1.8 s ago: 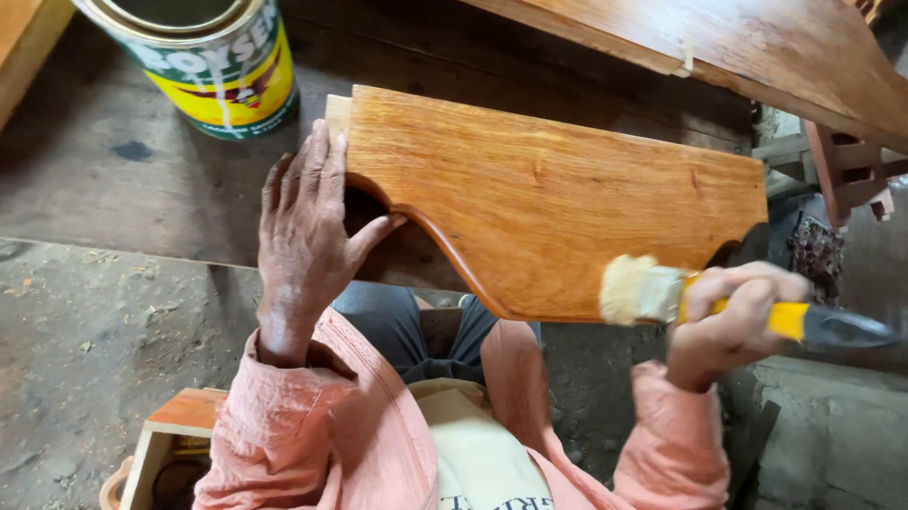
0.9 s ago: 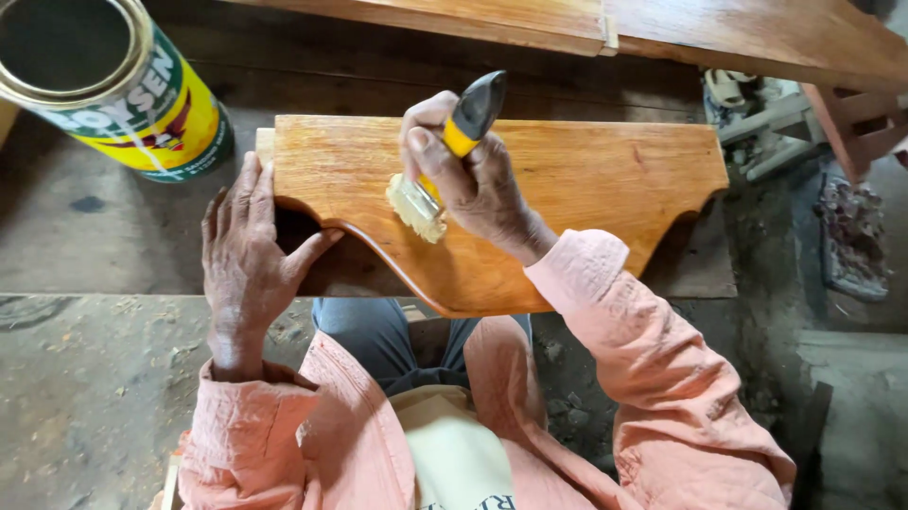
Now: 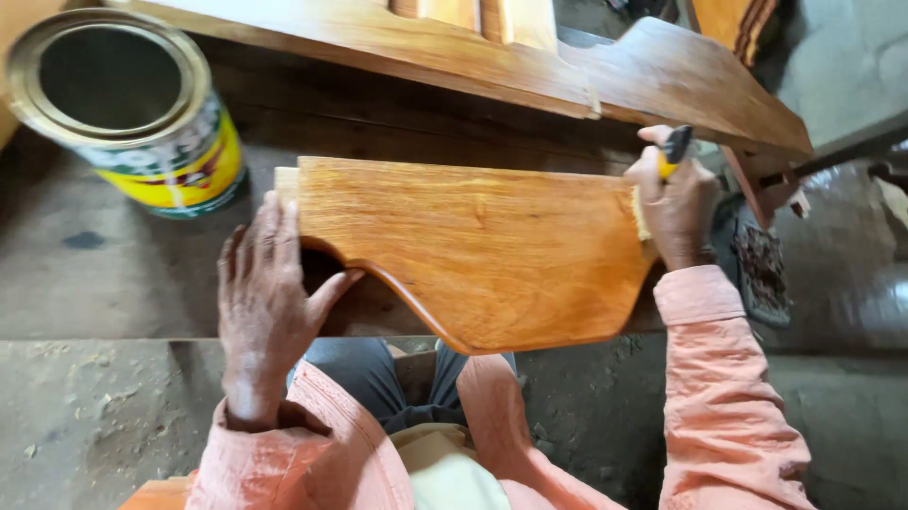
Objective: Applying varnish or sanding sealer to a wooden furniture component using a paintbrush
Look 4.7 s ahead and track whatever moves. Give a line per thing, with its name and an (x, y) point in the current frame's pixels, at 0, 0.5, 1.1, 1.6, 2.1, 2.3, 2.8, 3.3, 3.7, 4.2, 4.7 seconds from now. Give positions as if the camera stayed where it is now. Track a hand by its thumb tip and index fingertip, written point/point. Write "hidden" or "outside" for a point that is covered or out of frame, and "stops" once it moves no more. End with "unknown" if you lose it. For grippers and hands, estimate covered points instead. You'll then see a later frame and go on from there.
paintbrush with yellow and black handle: (661, 173) (358, 120) (548, 117) (766, 181) (583, 172) (422, 157) (389, 171) (730, 205) (716, 158) (324, 128) (487, 116)
left hand: (358, 276)/(289, 200) (356, 274)/(283, 209) (357, 273)/(293, 202) (358, 271)/(290, 202) (356, 274)/(282, 206) (354, 275)/(280, 210) (357, 273)/(272, 209) (355, 274)/(284, 207) (354, 274)/(283, 206) (345, 278)/(271, 209) (342, 279)/(281, 207)
right hand: (654, 156)/(643, 136) (333, 102)/(322, 97) (545, 82)/(538, 88) (792, 152)/(765, 161) (568, 143)/(559, 143) (398, 147)/(384, 136) (366, 132)/(360, 140) (748, 172)/(736, 177) (703, 125)/(692, 129) (282, 117)/(275, 109) (490, 78)/(487, 91)

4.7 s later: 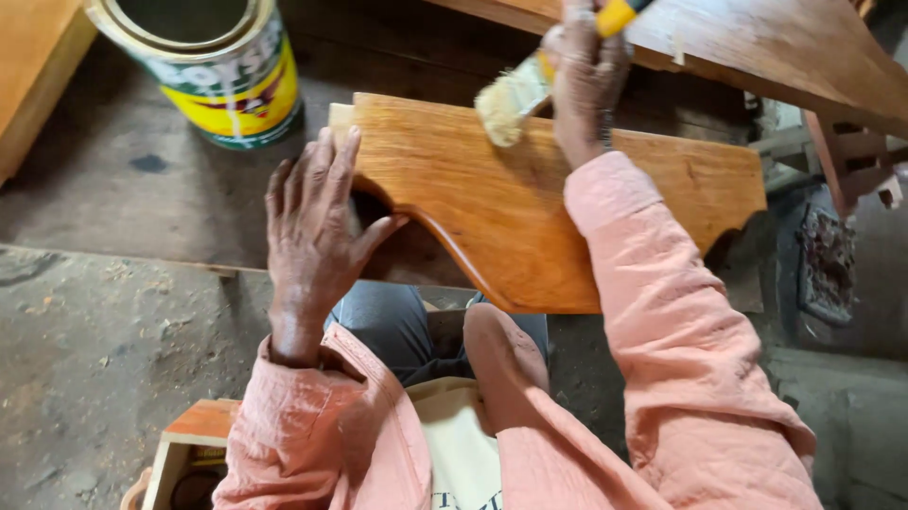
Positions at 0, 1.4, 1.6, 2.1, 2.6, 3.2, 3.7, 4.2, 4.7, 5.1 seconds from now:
paintbrush with yellow and black handle: (570, 54) (461, 166) (421, 113) (743, 199) (827, 213) (484, 204) (750, 305) (818, 172) (387, 117) (598, 84)
right hand: (580, 9)/(573, 24) (424, 140)/(411, 129) (383, 79)/(370, 70) (743, 167)/(742, 155) (825, 192)/(818, 173) (480, 188)/(437, 169) (730, 279)/(735, 264) (831, 146)/(822, 157) (373, 111)/(366, 83) (597, 58)/(588, 34)

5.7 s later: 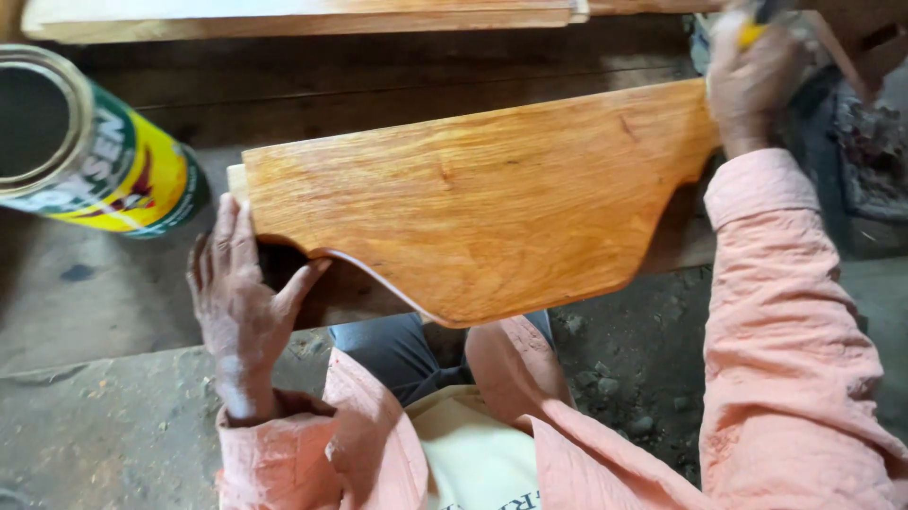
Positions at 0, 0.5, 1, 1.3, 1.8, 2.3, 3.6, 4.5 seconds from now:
paintbrush with yellow and black handle: (746, 37) (264, 193) (516, 133) (794, 89) (531, 246) (762, 160) (829, 8) (747, 113)
curved varnished wooden panel: (480, 204) (480, 204) (480, 204) (485, 209) (494, 196) (498, 199) (519, 34) (500, 32)
left hand: (323, 261)/(241, 202) (323, 269)/(242, 214) (447, 345)/(381, 281) (473, 315)/(467, 274) (478, 309)/(417, 250) (482, 309)/(476, 267) (444, 21)/outside (399, 47)/(302, 27)
right hand: (736, 23)/(743, 27) (271, 174)/(240, 173) (491, 124)/(474, 104) (818, 49)/(826, 63) (485, 228)/(482, 235) (760, 130)/(753, 117) outside/(865, 28) (722, 105)/(716, 102)

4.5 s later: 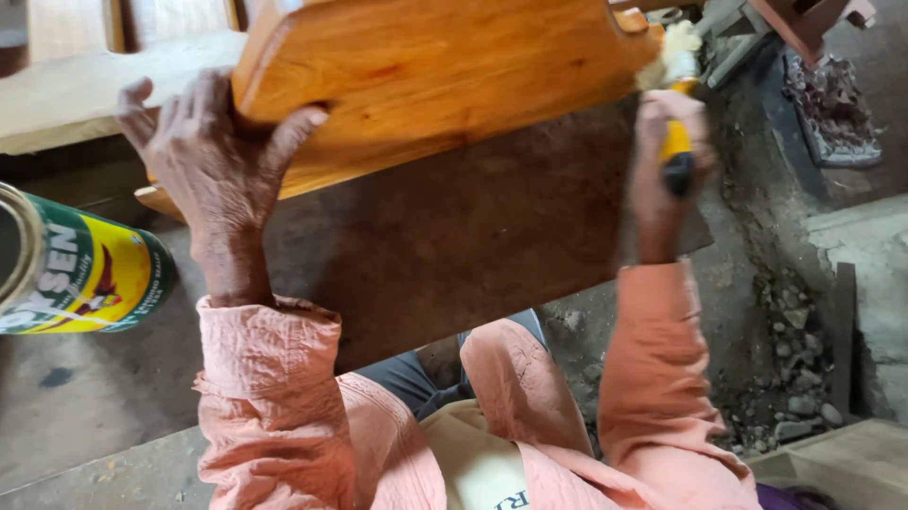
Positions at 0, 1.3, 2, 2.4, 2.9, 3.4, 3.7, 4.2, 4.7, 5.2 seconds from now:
paintbrush with yellow and black handle: (678, 113) (461, 221) (632, 152) (644, 138) (370, 233) (462, 186) (652, 132) (581, 150) (295, 233) (612, 133)
curved varnished wooden panel: (433, 74) (384, 91) (372, 94) (369, 97) (374, 104) (381, 90) (379, 90) (379, 88) (364, 95) (384, 92)
left hand: (334, 112)/(238, 109) (225, 94)/(220, 127) (223, 88)/(221, 130) (225, 92)/(225, 123) (215, 89)/(220, 136) (219, 90)/(220, 132) (223, 83)/(215, 143) (193, 94)/(226, 138) (154, 100)/(242, 111) (232, 82)/(222, 132)
right hand: (654, 109)/(648, 107) (442, 222)/(427, 214) (612, 150)/(606, 143) (628, 133)/(622, 131) (357, 234)/(331, 236) (451, 196)/(436, 193) (654, 139)/(636, 129) (563, 145)/(555, 139) (289, 240)/(256, 243) (601, 135)/(594, 136)

